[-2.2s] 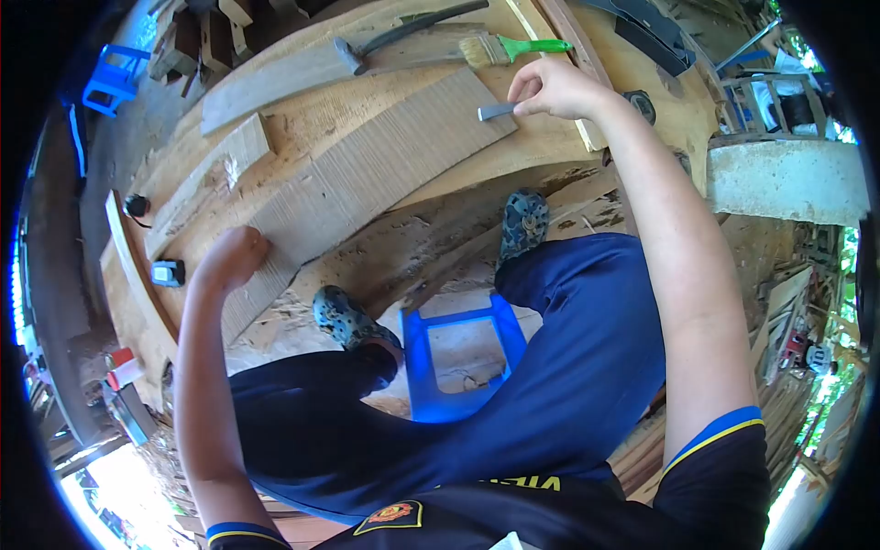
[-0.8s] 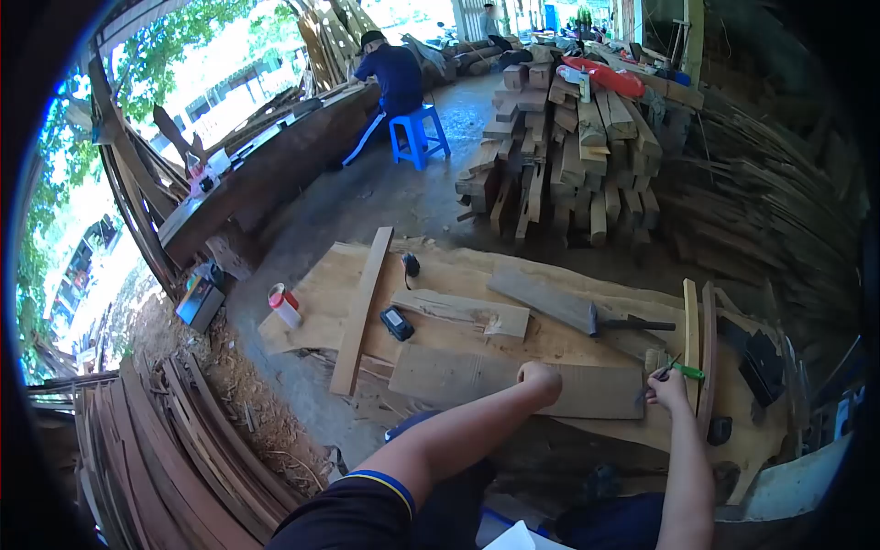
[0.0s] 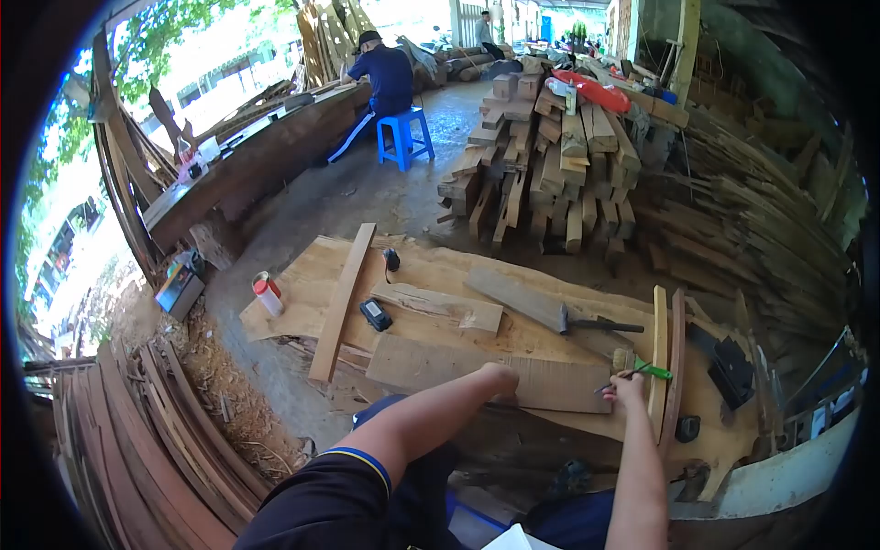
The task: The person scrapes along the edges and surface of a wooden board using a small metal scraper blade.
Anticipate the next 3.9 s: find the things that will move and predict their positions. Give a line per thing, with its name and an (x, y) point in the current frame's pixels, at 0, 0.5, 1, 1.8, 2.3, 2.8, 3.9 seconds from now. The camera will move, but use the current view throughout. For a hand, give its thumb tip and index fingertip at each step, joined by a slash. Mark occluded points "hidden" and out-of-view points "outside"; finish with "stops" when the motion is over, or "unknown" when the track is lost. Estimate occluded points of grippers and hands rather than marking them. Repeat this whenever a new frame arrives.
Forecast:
small metal scraper blade: (620, 379) (625, 381) (603, 394) (609, 392) (617, 390) (606, 388) (611, 378)
left hand: (513, 404)/(503, 395) (514, 409)/(502, 403) (502, 405)/(495, 411) (506, 404)/(497, 409) (512, 407)/(502, 398) (513, 407)/(502, 399) (532, 406)/(522, 402)
right hand: (612, 376)/(617, 375) (623, 376)/(623, 378) (610, 389)/(613, 385) (629, 384)/(627, 386) (626, 384)/(629, 385) (616, 382)/(620, 383) (627, 363)/(627, 371)

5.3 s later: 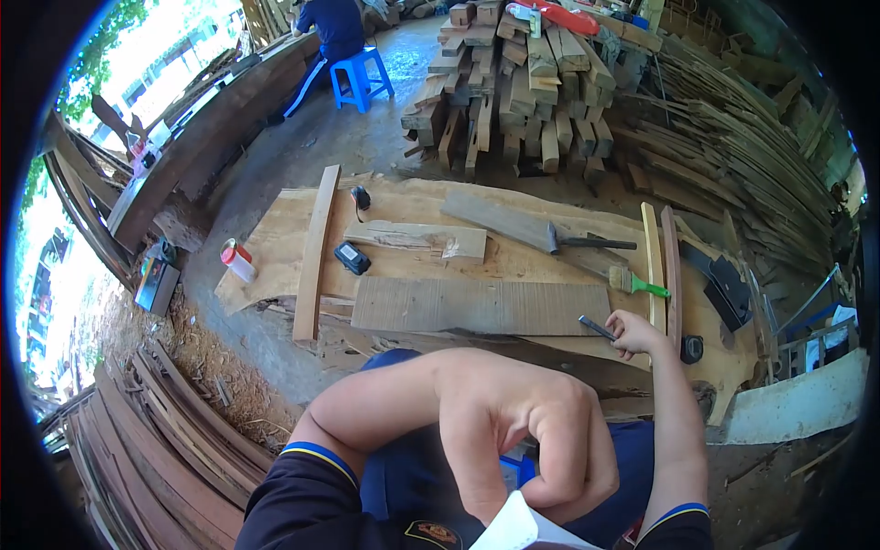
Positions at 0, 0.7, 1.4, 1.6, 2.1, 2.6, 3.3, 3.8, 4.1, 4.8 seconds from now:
small metal scraper blade: (598, 329) (611, 340) (610, 326) (610, 327) (603, 314) (605, 307) (603, 294) (595, 317) (590, 291) (586, 290)
left hand: (496, 539)/(494, 493) outside/(480, 541) (589, 462)/(572, 451) (596, 445)/(588, 446) (524, 341)/(525, 278) (509, 342)/(514, 281) stops
right hand: (617, 345)/(610, 327) (627, 359)/(620, 339) (627, 350)/(607, 314) (620, 345)/(609, 321) (605, 327)/(603, 310) (606, 320)/(604, 302) (602, 307)/(601, 288) (598, 335)/(598, 315) (592, 309)/(593, 292) (589, 307)/(588, 289)

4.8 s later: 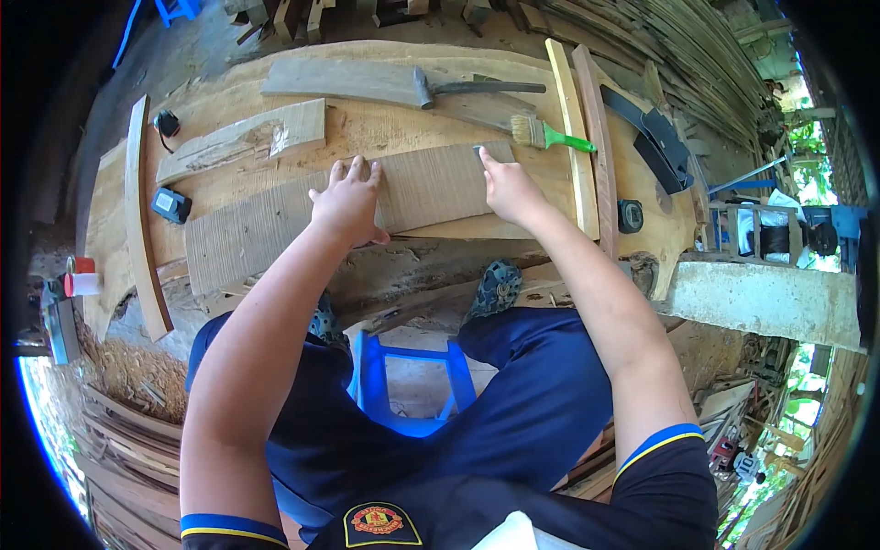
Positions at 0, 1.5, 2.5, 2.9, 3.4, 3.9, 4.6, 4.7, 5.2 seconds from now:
small metal scraper blade: (480, 151) (512, 204) (532, 207) (494, 210) (525, 206) (515, 206) (477, 234) (479, 232) (479, 225)
left hand: (378, 243)/(376, 162) (394, 245)/(393, 168) (391, 244)/(392, 165) (388, 244)/(390, 165) (393, 246)/(391, 168) (393, 253)/(383, 176) (400, 243)/(405, 224) (404, 256)/(418, 224) (382, 254)/(416, 217)
right hand: (487, 174)/(482, 150) (525, 221)/(506, 192) (542, 213)/(535, 202) (507, 215)/(501, 203) (535, 212)/(528, 201) (535, 224)/(522, 205) (483, 259)/(484, 250) (486, 260)/(485, 252) (485, 251)/(484, 248)

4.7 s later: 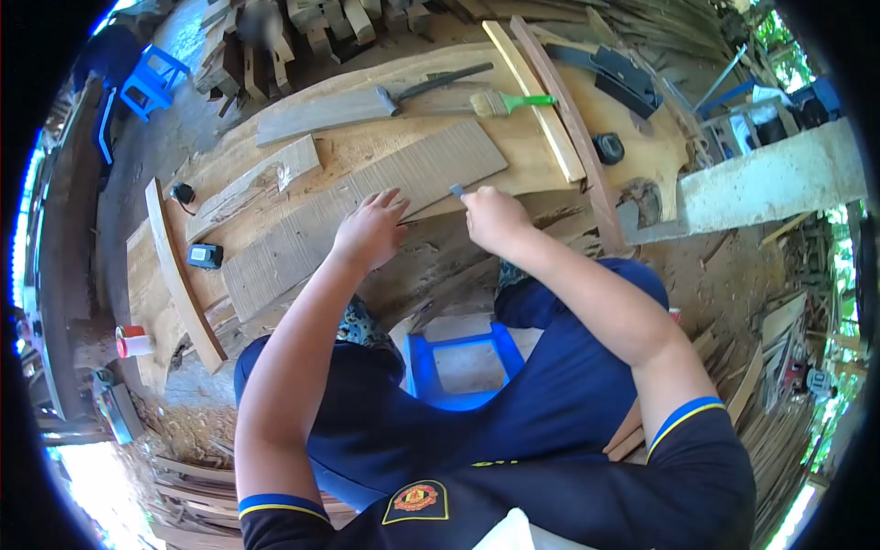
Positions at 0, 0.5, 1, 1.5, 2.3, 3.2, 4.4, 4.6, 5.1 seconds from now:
small metal scraper blade: (459, 192) (457, 187) (453, 180) (445, 176) (432, 161) (433, 165) (441, 167) (464, 180) (446, 156)
left hand: (398, 231)/(403, 202) (382, 238)/(403, 200) (379, 235)/(402, 198) (380, 239)/(404, 198) (379, 245)/(400, 200) (379, 247)/(399, 200) (382, 237)/(402, 201) (385, 234)/(400, 201) (389, 237)/(399, 201)
right hand: (472, 214)/(471, 209) (469, 207)/(470, 206) (464, 196)/(466, 198) (462, 194)/(458, 187) (444, 178)/(443, 172) (444, 180)/(447, 179) (456, 184)/(453, 179) (478, 201)/(472, 190) (458, 172)/(455, 171)

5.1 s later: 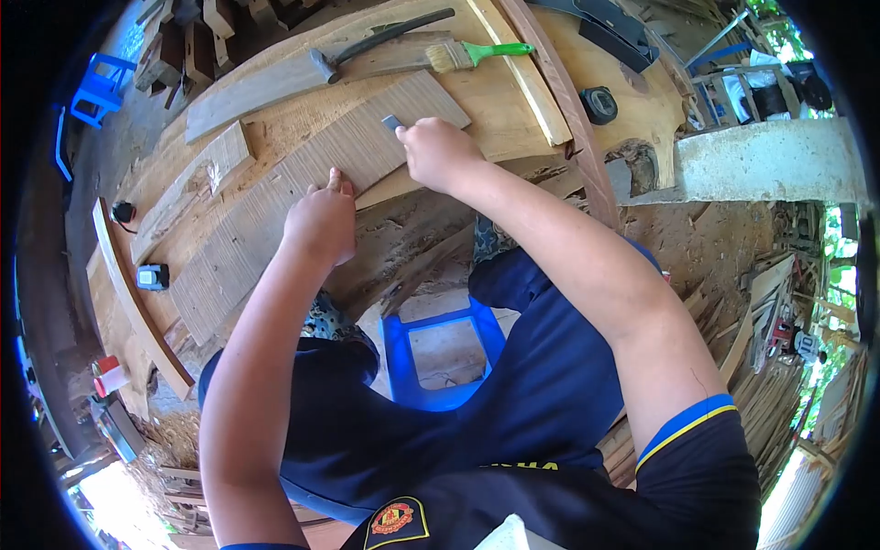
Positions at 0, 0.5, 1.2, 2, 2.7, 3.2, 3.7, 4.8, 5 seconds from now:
small metal scraper blade: (395, 125) (378, 118) (363, 108) (386, 126) (392, 115) (411, 131) (411, 130) (383, 103) (399, 128)
left hand: (333, 234)/(342, 187) (330, 239)/(343, 188) (336, 250)/(342, 185) (332, 250)/(341, 185) (331, 244)/(343, 185) (332, 251)/(341, 186) (331, 253)/(340, 186) (331, 251)/(340, 185) (325, 249)/(339, 188)
right hand: (411, 144)/(408, 141) (393, 133)/(396, 134) (375, 121)/(372, 117) (402, 142)/(393, 132) (408, 133)/(405, 127) (433, 150)/(420, 139) (429, 150)/(418, 138) (398, 118)/(390, 109) (417, 144)/(410, 140)

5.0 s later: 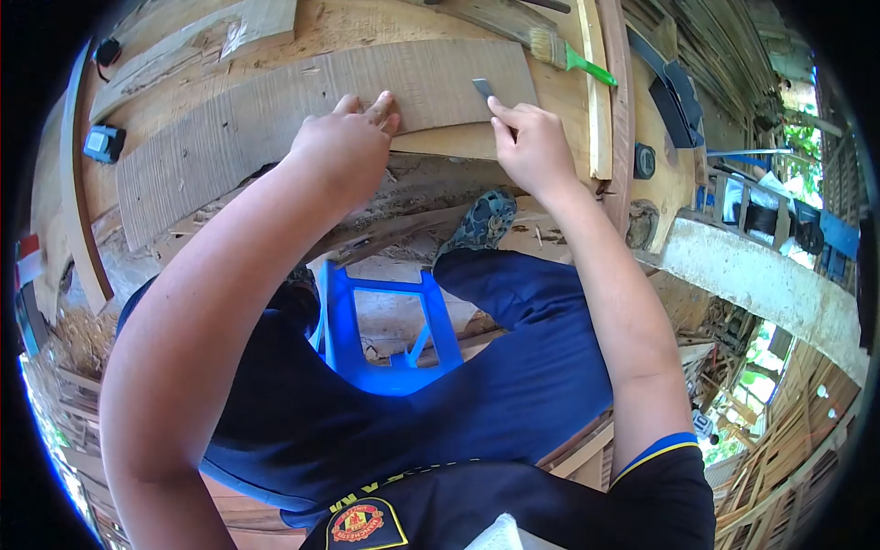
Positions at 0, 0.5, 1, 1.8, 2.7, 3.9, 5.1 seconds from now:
small metal scraper blade: (484, 89) (484, 72) (497, 71) (501, 71) (522, 108) (528, 78) (523, 58)
right hand: (496, 115)/(487, 107) (494, 99)/(485, 82) (505, 92)/(497, 77) (512, 94)/(501, 83) (531, 136)/(523, 118) (533, 99)/(526, 83) (532, 80)/(523, 65)

